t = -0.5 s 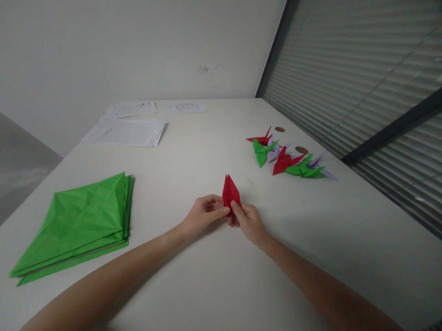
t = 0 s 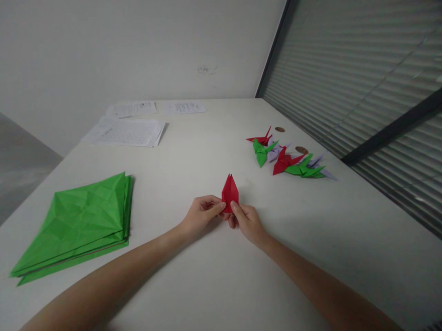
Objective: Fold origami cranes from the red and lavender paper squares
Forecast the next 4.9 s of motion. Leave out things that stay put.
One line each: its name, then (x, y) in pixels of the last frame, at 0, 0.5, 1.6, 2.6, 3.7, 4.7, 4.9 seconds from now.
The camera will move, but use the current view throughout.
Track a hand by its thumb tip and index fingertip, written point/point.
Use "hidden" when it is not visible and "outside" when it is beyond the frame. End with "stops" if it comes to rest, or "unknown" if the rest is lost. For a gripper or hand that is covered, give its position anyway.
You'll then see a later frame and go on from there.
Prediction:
red origami paper crane: (230, 195) (227, 195) (223, 191) (225, 193) (223, 201) (221, 209) (221, 209)
left hand: (229, 202)/(226, 211) (231, 207)/(228, 208) (228, 206)/(224, 205) (225, 201)/(224, 201) (225, 203)/(222, 205) (222, 194)/(221, 207) (223, 196)/(222, 206)
right hand: (232, 201)/(226, 220) (231, 201)/(238, 195) (225, 208)/(226, 205) (232, 203)/(230, 202) (227, 204)/(229, 207) (217, 221)/(222, 230) (216, 223)/(224, 233)

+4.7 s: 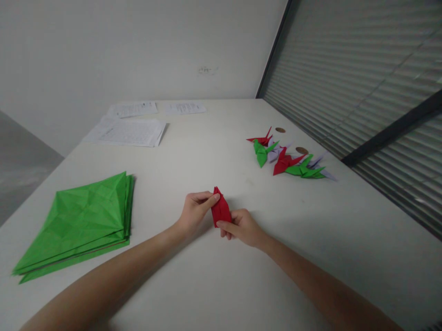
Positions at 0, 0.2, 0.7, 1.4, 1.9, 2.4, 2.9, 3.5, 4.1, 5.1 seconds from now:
red origami paper crane: (221, 209) (221, 209) (228, 198) (225, 193) (227, 195) (227, 194) (227, 202) (227, 202) (226, 202) (227, 206)
left hand: (222, 194)/(221, 207) (223, 196)/(222, 206) (229, 203)/(228, 196) (225, 201)/(218, 189) (228, 205)/(222, 191) (226, 205)/(225, 202) (226, 202)/(224, 201) (227, 205)/(220, 190) (227, 205)/(222, 191) (229, 206)/(225, 204)
right hand: (217, 220)/(222, 230) (216, 222)/(224, 233) (221, 211)/(227, 222) (229, 204)/(233, 197) (228, 206)/(229, 196) (229, 206)/(228, 201) (232, 205)/(226, 206) (229, 202)/(235, 191) (228, 204)/(230, 194) (227, 205)/(231, 209)

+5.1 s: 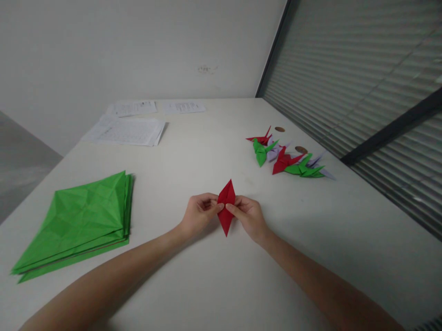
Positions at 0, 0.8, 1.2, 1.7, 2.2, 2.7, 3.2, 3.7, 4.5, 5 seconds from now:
left hand: (228, 205)/(224, 203) (228, 210)/(232, 204) (225, 203)/(220, 190) (225, 204)/(218, 194) (222, 200)/(225, 203) (226, 207)/(222, 191) (227, 203)/(224, 205) (228, 206)/(220, 210) (228, 204)/(222, 207) (232, 214)/(222, 217)
right hand: (227, 204)/(230, 208) (229, 204)/(231, 198) (231, 204)/(230, 189) (232, 202)/(232, 199) (234, 203)/(228, 205) (227, 202)/(229, 197) (227, 202)/(229, 197) (227, 203)/(229, 208) (227, 204)/(232, 210) (227, 202)/(225, 204)

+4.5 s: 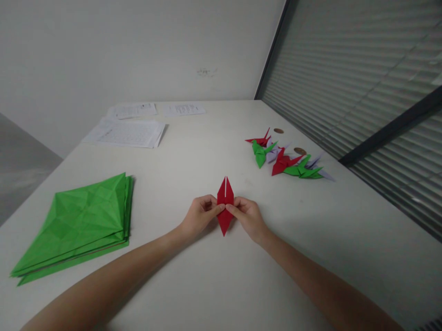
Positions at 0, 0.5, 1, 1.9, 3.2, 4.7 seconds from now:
red origami paper crane: (225, 205) (230, 204) (230, 203) (215, 229) (210, 231) (211, 228)
left hand: (228, 205)/(222, 208) (231, 215)/(221, 218) (229, 209)/(224, 210) (227, 206)/(226, 209) (226, 211)/(226, 214) (229, 210)/(225, 210)
right hand: (226, 205)/(232, 211) (227, 204)/(225, 205) (232, 199)/(230, 209) (231, 203)/(227, 200) (229, 209)/(228, 202) (230, 206)/(226, 208)

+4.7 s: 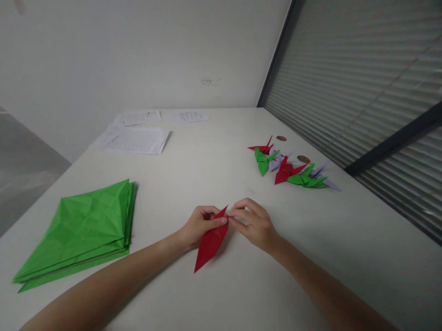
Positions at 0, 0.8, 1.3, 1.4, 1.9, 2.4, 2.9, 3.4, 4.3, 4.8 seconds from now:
red origami paper crane: (212, 239) (210, 240) (211, 245) (211, 249) (209, 248) (210, 244) (211, 244) (212, 249) (209, 244) (214, 236)
left hand: (230, 221)/(226, 220) (225, 217)/(220, 221) (228, 223)/(223, 228) (229, 226)/(222, 230) (227, 224)/(224, 228) (224, 219)/(221, 225) (224, 218)/(222, 225) (222, 218)/(223, 226) (222, 215)/(221, 219) (216, 209)/(218, 205)
right hand: (231, 217)/(228, 218) (229, 219)/(224, 219) (229, 222)/(227, 225) (230, 223)/(227, 226) (229, 224)/(223, 227) (226, 222)/(223, 225) (225, 220)/(227, 219) (226, 221)/(229, 213) (229, 215)/(226, 214) (221, 223)/(222, 228)

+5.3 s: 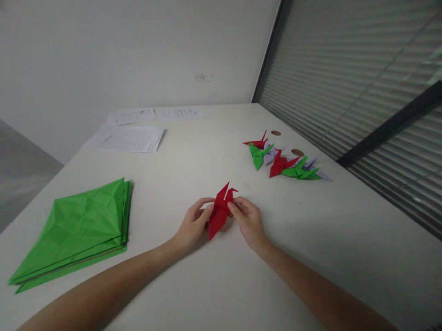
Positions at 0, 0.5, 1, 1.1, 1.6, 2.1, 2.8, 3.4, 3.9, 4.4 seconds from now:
left hand: (215, 204)/(218, 202) (218, 211)/(219, 204) (217, 209)/(220, 205) (217, 208)/(218, 202) (220, 214)/(216, 201) (225, 220)/(222, 223) (225, 216)/(221, 221) (222, 213)/(216, 222) (222, 214)/(218, 221) (221, 212)/(214, 221)
right hand: (228, 203)/(228, 206) (228, 207)/(225, 208) (224, 209)/(224, 213) (224, 209)/(224, 213) (224, 205)/(224, 204) (220, 211)/(220, 211) (222, 207)/(222, 216) (231, 198)/(229, 205) (226, 205)/(223, 208) (230, 201)/(228, 207)

